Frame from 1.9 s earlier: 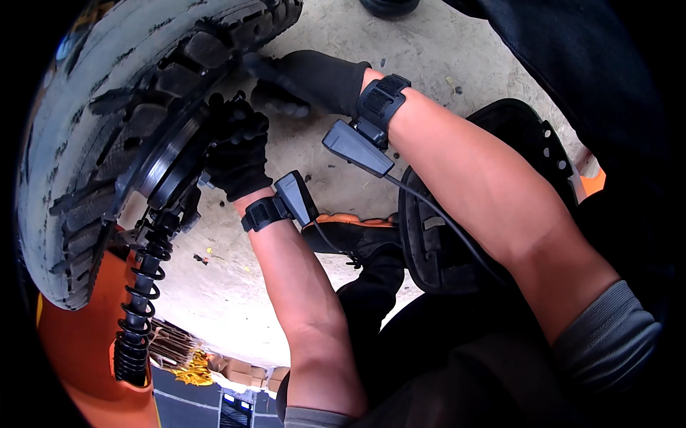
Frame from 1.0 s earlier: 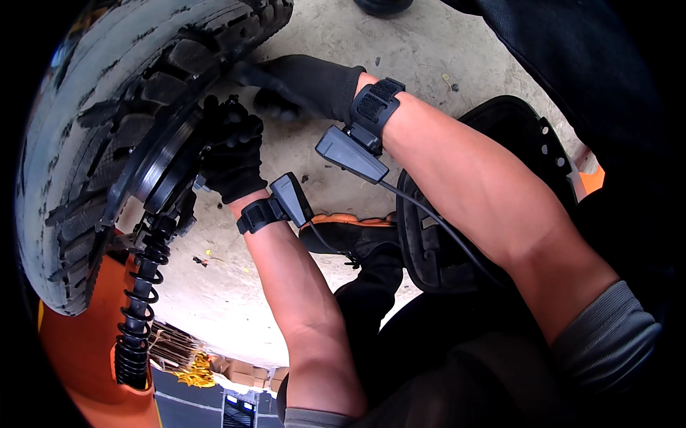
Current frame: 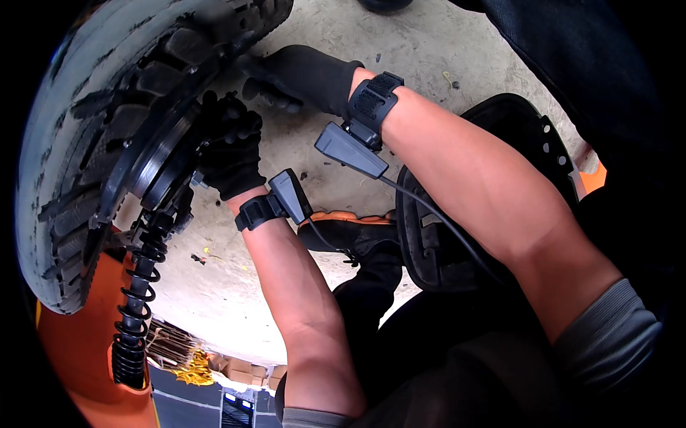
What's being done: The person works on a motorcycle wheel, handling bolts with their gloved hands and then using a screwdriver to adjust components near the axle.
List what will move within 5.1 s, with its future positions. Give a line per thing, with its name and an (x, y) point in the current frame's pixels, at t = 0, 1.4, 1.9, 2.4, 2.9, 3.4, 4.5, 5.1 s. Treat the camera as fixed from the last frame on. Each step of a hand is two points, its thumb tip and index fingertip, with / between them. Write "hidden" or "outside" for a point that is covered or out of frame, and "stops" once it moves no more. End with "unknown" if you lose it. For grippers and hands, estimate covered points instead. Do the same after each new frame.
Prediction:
left hand: (179, 134)/(214, 90) (185, 124)/(215, 94) (191, 118)/(219, 97) (190, 119)/(224, 87) (193, 120)/(223, 86) (193, 127)/(199, 102) (210, 135)/(213, 120) (204, 114)/(221, 94)
right hand: (240, 69)/(256, 95) (229, 80)/(249, 101) (248, 91)/(245, 92) (236, 94)/(236, 89) (235, 94)/(235, 88) (241, 98)/(239, 84) (235, 104)/(233, 100) (243, 95)/(238, 85)

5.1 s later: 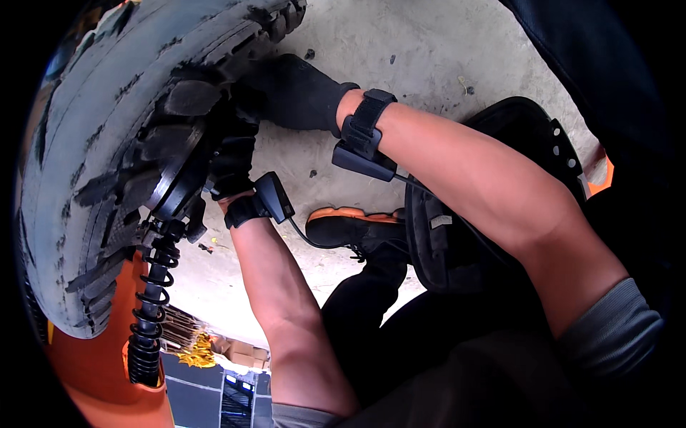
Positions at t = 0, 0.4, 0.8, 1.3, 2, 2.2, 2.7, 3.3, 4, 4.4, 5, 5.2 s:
left hand: (206, 116)/(224, 95) (199, 117)/(222, 91) (199, 123)/(213, 95) (241, 115)/(226, 94) (196, 141)/(211, 110) (203, 133)/(216, 103) (236, 123)/(227, 104) (241, 126)/(234, 125) (239, 118)/(235, 124) (237, 141)/(231, 124) (230, 118)/(227, 104) (234, 141)/(230, 114)
right hand: (245, 100)/(240, 89) (244, 102)/(239, 94) (244, 107)/(242, 97) (246, 114)/(242, 124) (228, 130)/(227, 135) (227, 128)/(228, 138) (234, 115)/(232, 100) (239, 100)/(227, 100) (237, 106)/(224, 104) (285, 94)/(277, 85) (309, 78)/(316, 69) (322, 58)/(326, 58)

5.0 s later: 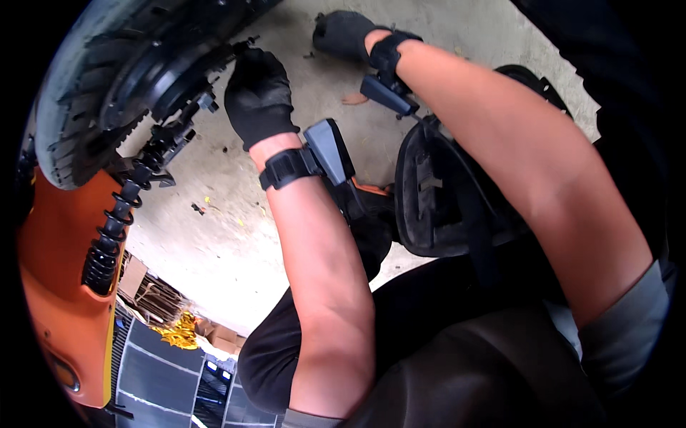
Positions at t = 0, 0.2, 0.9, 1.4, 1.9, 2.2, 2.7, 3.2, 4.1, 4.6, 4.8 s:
left hand: (241, 68)/(241, 54) (241, 87)/(241, 64) (263, 61)/(260, 53) (250, 72)/(256, 56) (259, 85)/(259, 70) (244, 82)/(238, 66) (273, 59)/(268, 47) (240, 51)/(237, 36) (257, 82)/(263, 60) (264, 85)/(269, 64) (268, 88)/(273, 67)
right hand: (317, 46)/(324, 41) (329, 28)/(334, 31) unknown

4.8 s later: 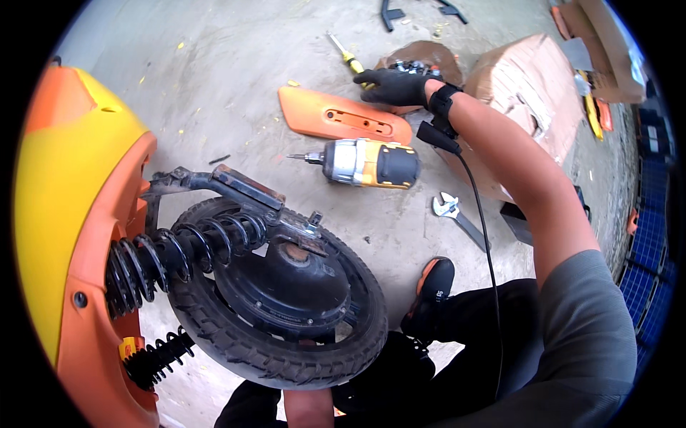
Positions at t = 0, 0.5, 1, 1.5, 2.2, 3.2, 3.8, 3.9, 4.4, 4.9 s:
yellow-handled screwdriver: (352, 61) (350, 57) (359, 55) (523, 223) (389, 345) (350, 293) (333, 282) (330, 288) (330, 294) (324, 310)
left hand: (277, 268)/(289, 255) (280, 268)/(291, 255) (280, 273)/(290, 260) (267, 247)/(277, 234) (270, 239)/(282, 228) (270, 256)/(282, 252) (315, 275)/(325, 271) (319, 283)/(325, 276) (275, 269)/(277, 254) (314, 288)/(315, 277)
right hand: (366, 95)/(359, 78) (354, 93)/(361, 93) (358, 74)/(364, 65) (523, 223)/(511, 190) (404, 341)/(411, 327) (353, 306)/(353, 294) (335, 298)/(339, 283) (335, 301)/(338, 289) (337, 298)/(341, 296) (326, 319)/(329, 318)

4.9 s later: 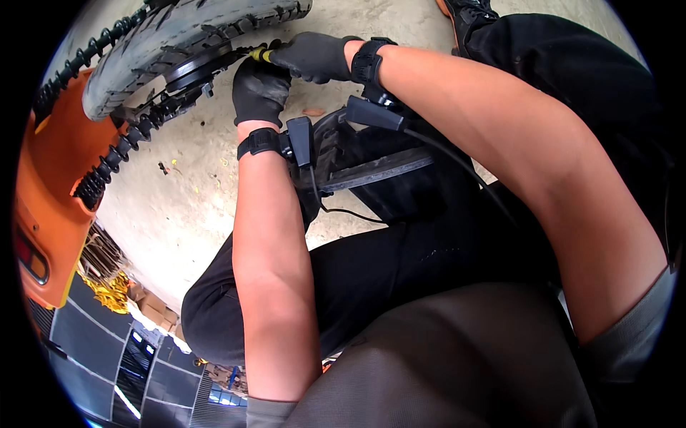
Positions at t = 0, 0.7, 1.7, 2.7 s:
yellow-handled screwdriver: (260, 55) (269, 47) (274, 39) (278, 43)
left hand: (276, 59)/(279, 52) (244, 77)/(248, 66) (250, 57)/(259, 51) (233, 65)/(245, 53)
right hand: (267, 63)/(294, 72) (268, 54)/(301, 61) (282, 48)/(303, 51) (293, 47)/(320, 47)

